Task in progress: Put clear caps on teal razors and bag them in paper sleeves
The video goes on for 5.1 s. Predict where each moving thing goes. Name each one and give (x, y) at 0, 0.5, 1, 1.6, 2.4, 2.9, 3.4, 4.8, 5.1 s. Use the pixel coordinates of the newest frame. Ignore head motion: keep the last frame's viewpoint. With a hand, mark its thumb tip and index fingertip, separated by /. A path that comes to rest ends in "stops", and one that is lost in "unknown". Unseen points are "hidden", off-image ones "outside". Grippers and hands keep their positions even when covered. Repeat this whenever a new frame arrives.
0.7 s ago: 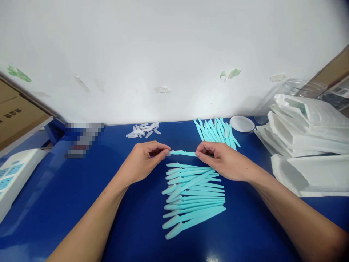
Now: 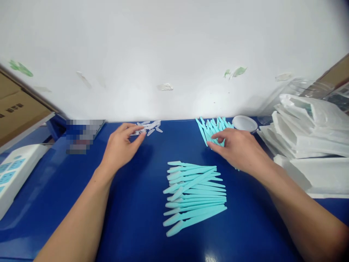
teal razor: hidden hidden (209, 140) (190, 150) (194, 147) (192, 152) (191, 153) hidden hidden
clear razor cap: hidden hidden (157, 146) (166, 147) (168, 145) (172, 151) (173, 153) hidden hidden
clear razor cap: hidden hidden hidden (130, 141) (130, 141) (130, 141) (130, 141) (132, 145) (140, 147)
left hand: (146, 136)/(147, 131) (138, 137)/(140, 134) (156, 148)/(158, 147) (166, 142)/(164, 140) (167, 145)/(166, 151) (169, 150)/(168, 157) (170, 152)/(169, 159) (133, 147)/(130, 147) (143, 151)/(143, 152)
right hand: (208, 144)/(211, 143) (214, 139)/(214, 139) (212, 142)/(213, 147) (198, 153)/(197, 153) (200, 151)/(197, 151) (200, 155)/(195, 155) (200, 156)/(194, 156) (202, 134)/(205, 135) (205, 137)/(205, 135)

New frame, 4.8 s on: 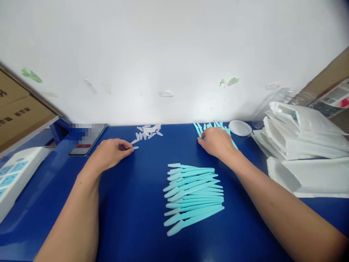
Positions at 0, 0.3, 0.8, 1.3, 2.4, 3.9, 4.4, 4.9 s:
teal razor: (200, 134) (198, 135) (198, 145) (196, 151) (193, 172) hidden hidden hidden
clear razor cap: (134, 148) (142, 149) (164, 153) (171, 151) (177, 173) hidden hidden hidden
teal razor: hidden hidden hidden hidden (202, 135) (195, 135) (188, 149) (190, 153)
clear razor cap: hidden hidden hidden (136, 141) (136, 141) (160, 145) (164, 147) (173, 153)
left hand: (135, 149)/(132, 150) (145, 153)/(144, 154) (165, 148)/(164, 146) (168, 153)/(169, 149) (177, 175)/(173, 184) (160, 147)/(160, 145) (163, 148)/(163, 146) (173, 152)/(174, 152)
right hand: (200, 138)/(203, 138) (203, 140)/(204, 138) (204, 151)/(208, 154) (198, 152)/(208, 162) (192, 175)/(190, 174) (205, 142)/(204, 144) (201, 154)/(195, 150) (200, 158)/(192, 154)

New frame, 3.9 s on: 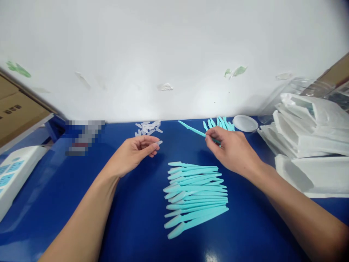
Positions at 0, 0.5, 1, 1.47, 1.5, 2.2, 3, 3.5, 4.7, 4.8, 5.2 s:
teal razor: (197, 132) (190, 147) (191, 152) (196, 180) (196, 180) hidden hidden hidden hidden hidden hidden
clear razor cap: (159, 143) (164, 146) (173, 151) (176, 180) (175, 180) hidden hidden hidden hidden hidden hidden
teal razor: hidden (207, 131) (207, 131) (207, 131) (207, 131) (203, 138) (198, 144) (195, 149) hidden hidden hidden
clear razor cap: hidden hidden (138, 136) (138, 136) (138, 136) (135, 137) (166, 148) (172, 145) hidden hidden hidden
teal razor: hidden hidden hidden hidden hidden hidden hidden hidden (216, 136) (216, 136) (202, 143)
left hand: (159, 145)/(159, 143) (162, 146)/(163, 144) (173, 151)/(174, 151) (178, 176)/(174, 180) (176, 173)/(172, 178) (138, 140)/(136, 135) (164, 146)/(165, 146) (170, 146)/(169, 143) (146, 138)/(148, 132) (146, 139)/(147, 134) (139, 144)/(139, 144)
right hand: (208, 139)/(207, 141) (204, 152)/(197, 148) (202, 157)/(193, 152) (206, 182)/(203, 177) (206, 180)/(203, 174) (207, 145)/(207, 145) (204, 148)/(202, 150) (201, 150)/(200, 157) (216, 139)/(219, 138) (217, 139)/(218, 139) (208, 145)/(210, 150)

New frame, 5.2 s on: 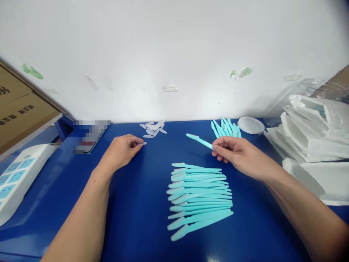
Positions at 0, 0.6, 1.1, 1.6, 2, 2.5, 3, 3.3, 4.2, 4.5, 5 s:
teal razor: (206, 144) (199, 155) (199, 154) (200, 153) (198, 160) hidden hidden hidden hidden hidden hidden
clear razor cap: (143, 143) (164, 149) (172, 150) (172, 148) (181, 158) hidden hidden hidden hidden hidden hidden
teal razor: hidden hidden hidden hidden hidden (216, 133) (213, 140) (212, 139) (196, 156) (199, 172) hidden
clear razor cap: (148, 136) (148, 136) (148, 136) (148, 136) (148, 136) (148, 136) (149, 140) (153, 141) (178, 154) (183, 171) hidden
left hand: (143, 145)/(143, 144) (165, 149)/(168, 145) (168, 150)/(166, 149) (169, 150)/(169, 151) (179, 158)/(178, 160) (166, 151)/(164, 155) (149, 142)/(151, 140) (154, 142)/(154, 143) (175, 154)/(178, 155) (182, 172)/(181, 175) (155, 139)/(155, 132)
right hand: (213, 147)/(214, 152) (206, 156)/(210, 162) (206, 155)/(210, 162) (209, 156)/(212, 161) (205, 161)/(208, 166) (209, 154)/(209, 156) (213, 145)/(216, 145) (218, 141)/(217, 147) (206, 156)/(209, 164) (203, 171)/(205, 179) (225, 142)/(231, 141)

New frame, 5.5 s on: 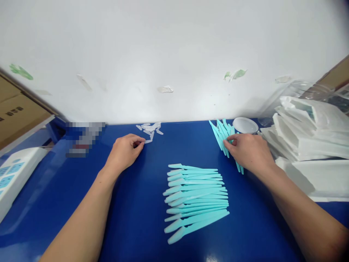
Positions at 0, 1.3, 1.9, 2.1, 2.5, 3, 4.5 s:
teal razor: (226, 143) (197, 156) (199, 173) hidden hidden hidden hidden
clear razor cap: (147, 141) (167, 149) (183, 174) hidden hidden hidden hidden
teal razor: hidden hidden hidden hidden hidden (243, 153) (200, 166)
clear razor cap: hidden hidden hidden hidden hidden (151, 141) (182, 164)
left hand: (145, 143)/(146, 141) (166, 147)/(164, 149) (183, 172)/(178, 177) (168, 152)/(165, 156) (154, 143)/(157, 135) (154, 145)/(153, 141) (186, 165)/(187, 166)
right hand: (226, 141)/(227, 142) (203, 157)/(209, 164) (198, 173)/(197, 178) (205, 159)/(203, 161) (228, 141)/(234, 140) (237, 145)/(242, 151) (198, 167)/(195, 173)

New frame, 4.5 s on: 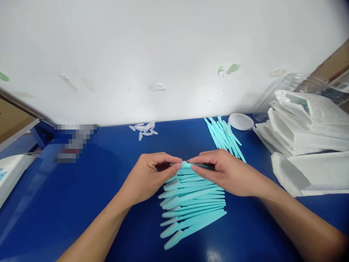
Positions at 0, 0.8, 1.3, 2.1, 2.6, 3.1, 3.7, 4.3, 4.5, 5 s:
teal razor with clear cap: hidden (239, 152) (241, 150) (215, 158) (189, 166) stops
teal razor: hidden hidden hidden hidden (233, 139) (200, 145) (194, 154) (196, 153) (195, 159) (191, 165)
clear razor cap: hidden hidden (135, 143) (136, 143) (139, 146) (153, 153) (166, 150) (167, 150) (177, 157) (172, 164)
left hand: (180, 167)/(182, 167) (144, 142)/(146, 136) (140, 145)/(140, 142) (135, 147)/(139, 140) (140, 148)/(141, 145) (150, 147)/(149, 147) (157, 151)/(157, 152) (158, 155)/(157, 155) (167, 162)/(167, 162) (160, 159)/(161, 162)
right hand: (193, 168)/(190, 174) (227, 140)/(235, 142) (236, 142)/(238, 148) (205, 152)/(205, 150) (232, 134)/(233, 134) (206, 150)/(207, 154) (203, 154)/(199, 170) (209, 152)/(206, 171) (203, 158)/(201, 173) (193, 162)/(191, 164)

